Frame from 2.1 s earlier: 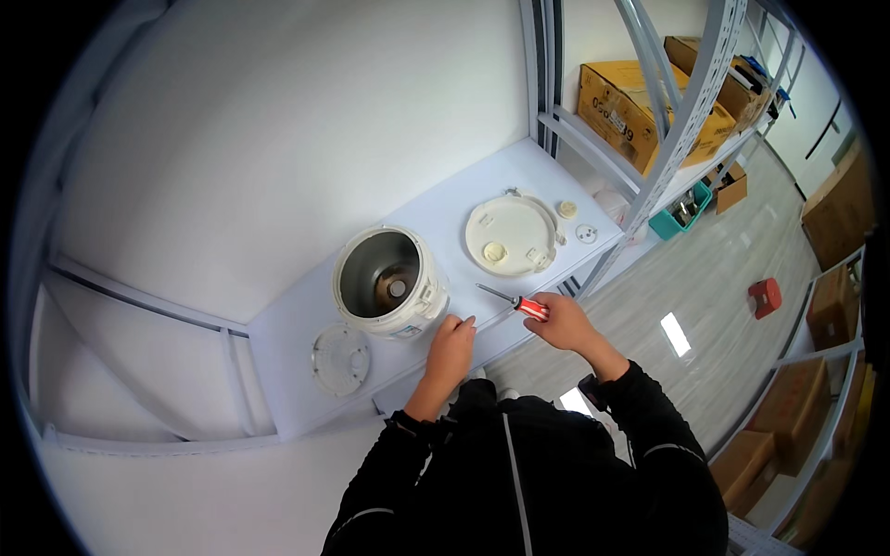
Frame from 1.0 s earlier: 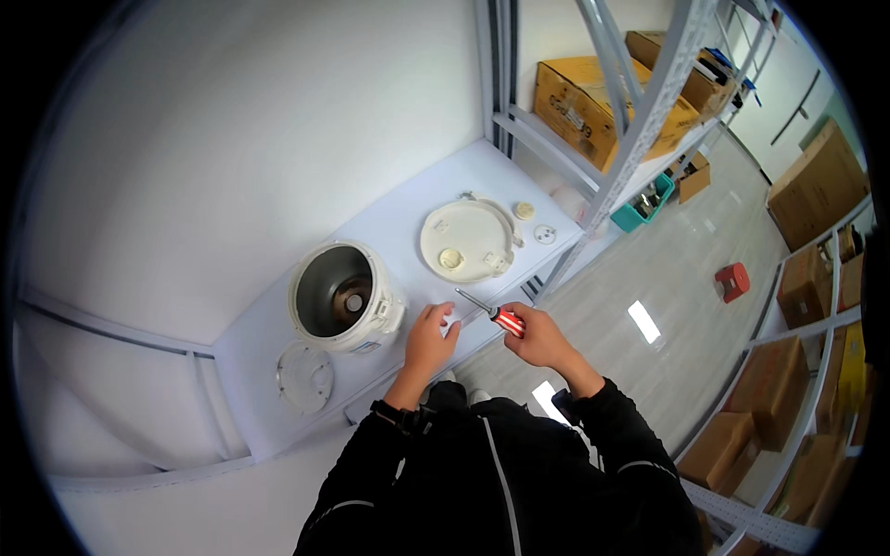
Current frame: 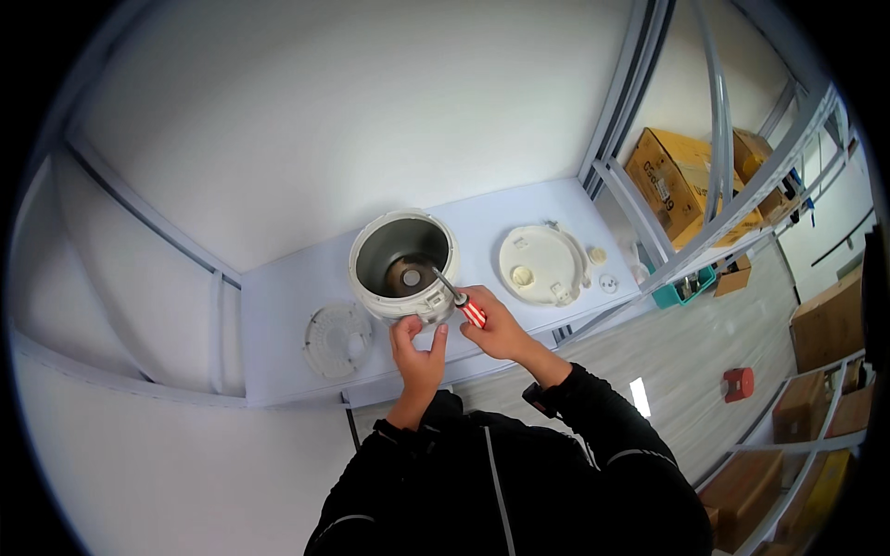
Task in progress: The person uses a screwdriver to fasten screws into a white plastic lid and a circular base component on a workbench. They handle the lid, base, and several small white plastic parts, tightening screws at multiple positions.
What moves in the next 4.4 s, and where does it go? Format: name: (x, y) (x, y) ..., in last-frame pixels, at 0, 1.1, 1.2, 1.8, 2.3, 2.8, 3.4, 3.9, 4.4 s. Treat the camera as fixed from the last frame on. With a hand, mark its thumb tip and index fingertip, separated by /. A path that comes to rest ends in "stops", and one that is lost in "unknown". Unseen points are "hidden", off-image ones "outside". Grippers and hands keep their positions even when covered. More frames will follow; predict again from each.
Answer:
red and white handled screwdriver: (466, 304) (502, 322) (509, 325) (549, 321) (540, 328) (506, 315) (460, 299) (458, 294) (465, 289)
small white plastic cover piece: hidden (481, 331) (479, 331) (480, 326) (481, 328) (467, 327) (442, 318) (436, 311) (436, 311)
left hand: (442, 326)/(417, 317) (474, 352)/(470, 348) (477, 352)/(473, 348) (481, 352)/(473, 334) (476, 351)/(480, 339) (454, 338)/(452, 328) (427, 325)/(406, 300) (431, 318)/(417, 298) (433, 316)/(420, 298)
right hand: (467, 327)/(455, 292) (506, 345)/(501, 325) (514, 346)/(509, 326) (541, 339)/(541, 324) (533, 344)/(534, 331) (492, 335)/(488, 313) (448, 324)/(453, 308) (447, 316)/(451, 301) (452, 313)/(454, 301)

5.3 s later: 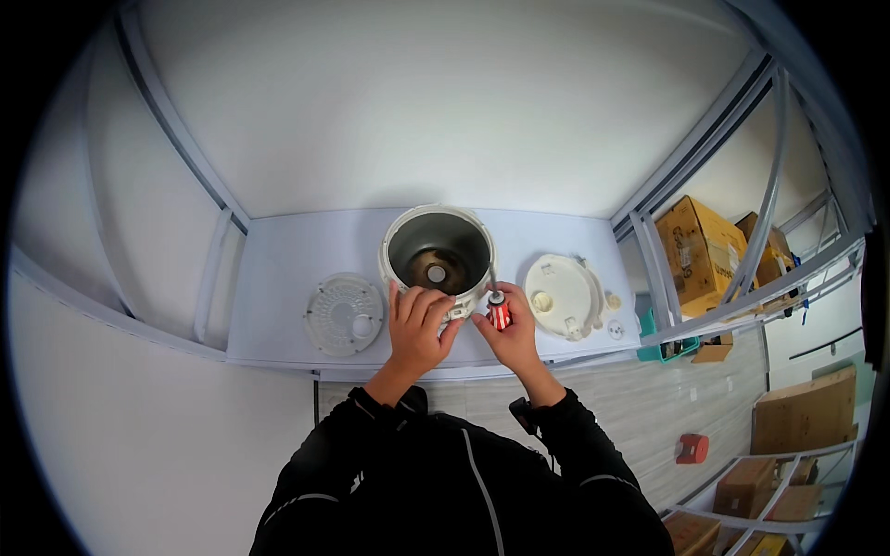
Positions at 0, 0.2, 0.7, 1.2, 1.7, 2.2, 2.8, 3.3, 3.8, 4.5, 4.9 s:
red and white handled screwdriver: (498, 303) (487, 307) (479, 304) (486, 301) (533, 310) (577, 374) (592, 403) (577, 380) (569, 388) (535, 383) (494, 383)
small metal screw: hidden hidden hidden hidden hidden hidden hidden (554, 328) (527, 348) (489, 339) (456, 333)
left hand: (461, 320)/(451, 301) (459, 320)/(448, 300) (447, 321)/(446, 302) (452, 319)/(448, 297) (461, 325)/(454, 298) (512, 351)/(514, 336) (534, 346)/(533, 344) (548, 322)/(555, 319) (523, 342)/(527, 340) (484, 334)/(492, 337) (450, 327)/(459, 331)
right hand: (475, 317)/(489, 307) (472, 316)/(482, 304) (469, 317)/(477, 304) (473, 316)/(479, 303) (514, 325)/(520, 305) (563, 384)/(572, 378) (578, 412)/(588, 404) (571, 396)/(576, 375) (567, 403)/(575, 383) (545, 415)/(553, 394) (495, 415)/(499, 384)

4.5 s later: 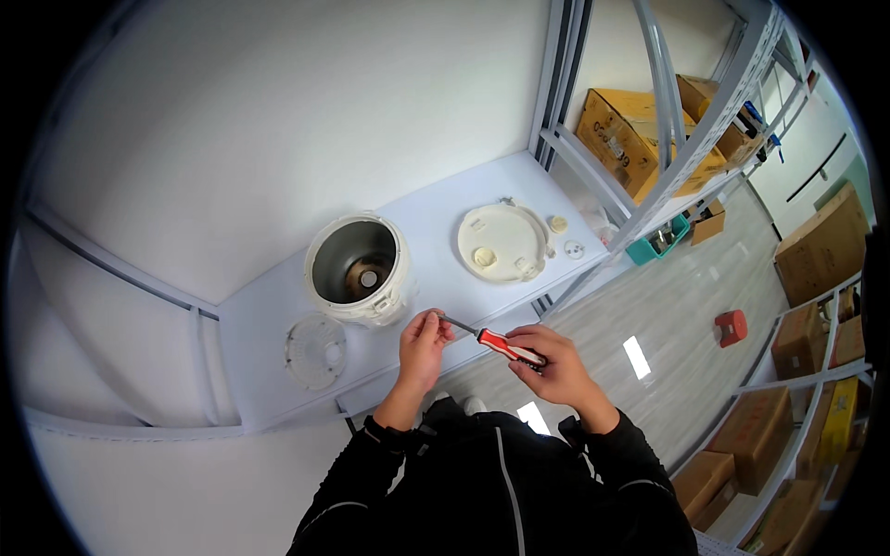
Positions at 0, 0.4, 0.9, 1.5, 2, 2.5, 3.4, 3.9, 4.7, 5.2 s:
red and white handled screwdriver: (489, 339) (451, 354) (438, 357) stops
small metal screw: (439, 316) (410, 324) (407, 317) (407, 312) hidden hidden hidden hidden hidden hidden
left hand: (432, 314)/(443, 313) (402, 321)/(413, 321) (400, 314)/(410, 315) (408, 321)/(420, 315) (418, 326)/(424, 322) (422, 326)/(429, 320) (437, 339)/(439, 332) stops
right hand: (515, 365)/(510, 342) (467, 384)/(454, 354) (449, 388)/(438, 355) (436, 388)/(437, 356) (446, 374)/(458, 366) (457, 376)/(468, 361) (443, 379)/(462, 352) (443, 373)/(459, 350) (451, 363)/(455, 354) (447, 367)/(446, 357)

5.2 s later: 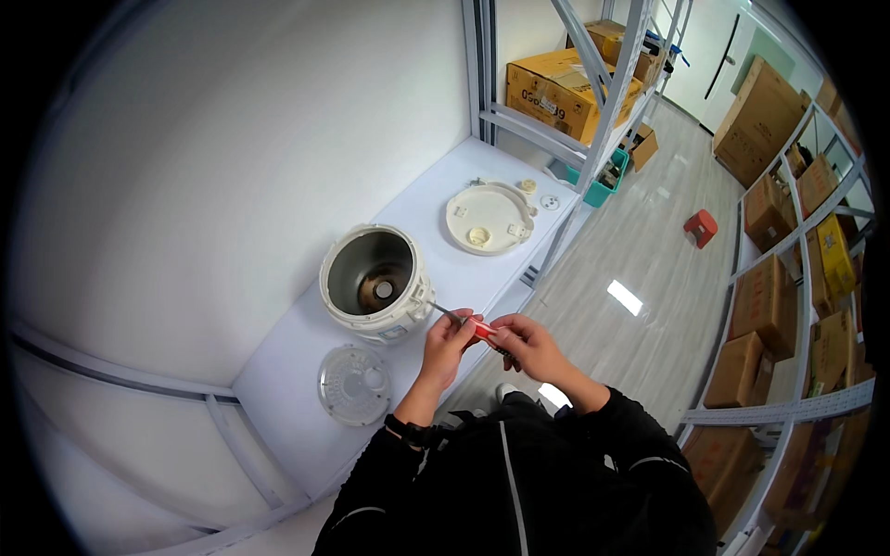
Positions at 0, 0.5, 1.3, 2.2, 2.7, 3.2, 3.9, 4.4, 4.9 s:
red and white handled screwdriver: (478, 329) (478, 325) (475, 322) (494, 304) (541, 248) (495, 197) (476, 247) (442, 351) (401, 374)
left hand: (468, 322)/(471, 313) (472, 328)/(471, 305) (472, 328)/(471, 304) (459, 328)/(452, 315) (430, 288)/(409, 276) (461, 305)/(440, 293) (376, 405)/(357, 418) (353, 411)/(328, 417) (375, 413)/(339, 409)
right hand: (496, 336)/(490, 328) (490, 345)/(491, 325) (492, 348)/(486, 323) (511, 324)/(509, 293) (535, 270)/(537, 256) (504, 217)/(496, 208) (480, 279)/(474, 268) (454, 370)/(431, 367) (416, 392)/(395, 376)

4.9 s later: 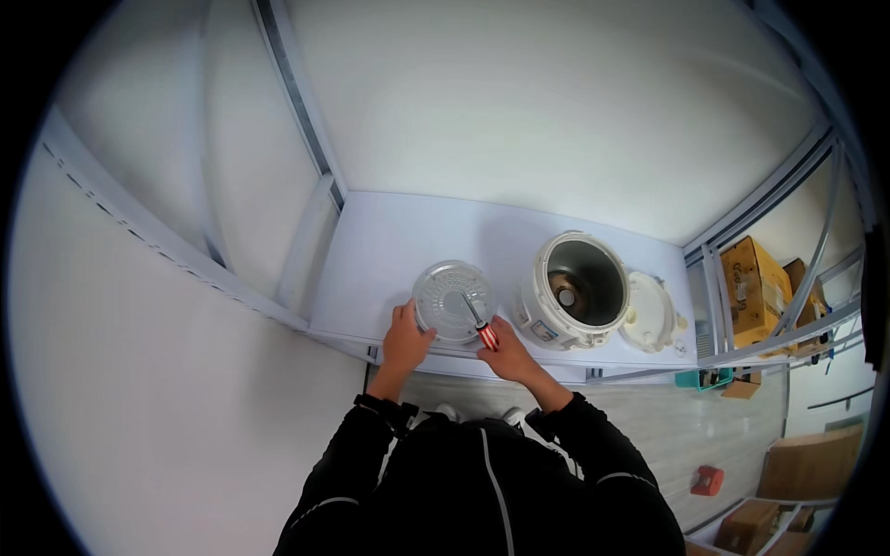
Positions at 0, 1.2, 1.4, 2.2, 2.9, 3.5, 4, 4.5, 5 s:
red and white handled screwdriver: (484, 331) (549, 324) (586, 327) (626, 310) (617, 306) (615, 303) (632, 294) (649, 295) (636, 324)
round metal inner lid with a hole: (453, 300) (479, 279) (521, 278) (593, 283) (592, 282) (592, 281) (591, 283) (592, 276) (611, 271)
left hand: (433, 332)/(411, 298) (441, 315)/(427, 279) (477, 312)/(462, 275) (552, 331)/(541, 291) (550, 335)/(539, 298) (550, 336)/(542, 296) (557, 342)/(519, 266) (571, 335)/(522, 270) (588, 333)/(536, 286)
right hand: (479, 354)/(477, 327) (523, 340)/(536, 299) (559, 339)/(577, 296) (611, 322)/(615, 300) (608, 318)/(608, 300) (607, 316)/(609, 297) (616, 305)/(618, 286) (632, 300)/(636, 285) (630, 328)/(633, 305)

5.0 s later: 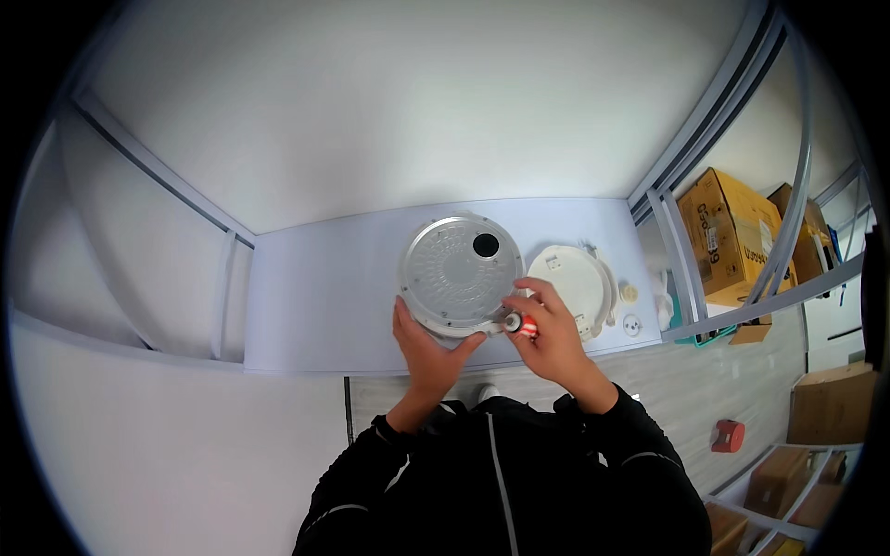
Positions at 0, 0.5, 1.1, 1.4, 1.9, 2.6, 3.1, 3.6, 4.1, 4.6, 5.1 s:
red and white handled screwdriver: (517, 324) (500, 332) (514, 313) (518, 301) (518, 301) (516, 300) (510, 301) (513, 299) (517, 300) (522, 307) (514, 287)
small metal screw: hidden hidden hidden hidden hidden hidden hidden (451, 285) (450, 290) (450, 303) (426, 291)
left hand: (478, 336)/(399, 299) (413, 303)/(388, 274) (426, 314)/(392, 292) (436, 321)/(393, 300) (445, 318)/(426, 297) (463, 328)/(463, 325) (458, 316)/(459, 306) (441, 295)/(436, 276) (440, 294)/(438, 279) (438, 303)/(444, 292) (414, 296)/(411, 279)
right hand: (511, 329)/(507, 303) (502, 335)/(493, 320) (512, 313)/(505, 304) (514, 305)/(508, 296) (513, 305)/(509, 297) (513, 305)/(507, 295) (513, 306)/(507, 296) (506, 317)/(509, 293) (515, 320)/(515, 287) (538, 327)/(530, 282) (540, 293)/(555, 268)

